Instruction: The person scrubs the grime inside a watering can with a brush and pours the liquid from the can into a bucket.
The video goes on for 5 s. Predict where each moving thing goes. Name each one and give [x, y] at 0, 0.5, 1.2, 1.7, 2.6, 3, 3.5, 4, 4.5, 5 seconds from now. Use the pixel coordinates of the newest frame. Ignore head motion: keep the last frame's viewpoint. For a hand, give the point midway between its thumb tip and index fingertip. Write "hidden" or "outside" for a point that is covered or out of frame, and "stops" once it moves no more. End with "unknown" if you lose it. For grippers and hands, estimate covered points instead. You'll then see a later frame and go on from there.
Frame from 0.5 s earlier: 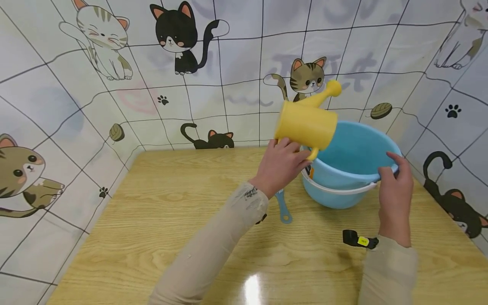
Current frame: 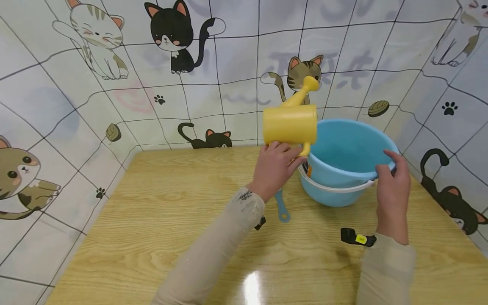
yellow watering can: [291, 125] [288, 127] [283, 132] [277, 137] [275, 145] [276, 148] [278, 153] [275, 150] [264, 148] [236, 149]
left hand: [309, 157] [307, 158] [305, 162] [301, 163] [301, 165] [300, 166] [297, 168] [287, 163] [266, 162] [234, 162]

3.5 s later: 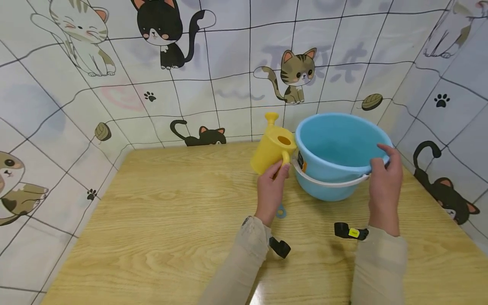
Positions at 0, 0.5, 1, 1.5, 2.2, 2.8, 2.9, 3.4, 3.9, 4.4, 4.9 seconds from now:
yellow watering can: [272, 150] [269, 147] [258, 145] [230, 146] [197, 157] [188, 167] [188, 167] [180, 172] [175, 175] [170, 175] [169, 175]
left hand: [292, 164] [282, 160] [261, 159] [228, 159] [194, 166] [186, 175] [184, 177] [179, 182] [176, 186] [173, 185] [172, 186]
right hand: [383, 151] [383, 152] [382, 151] [381, 152] [381, 152] [384, 153] [386, 153] [386, 153] [385, 153] [390, 155] [393, 155]

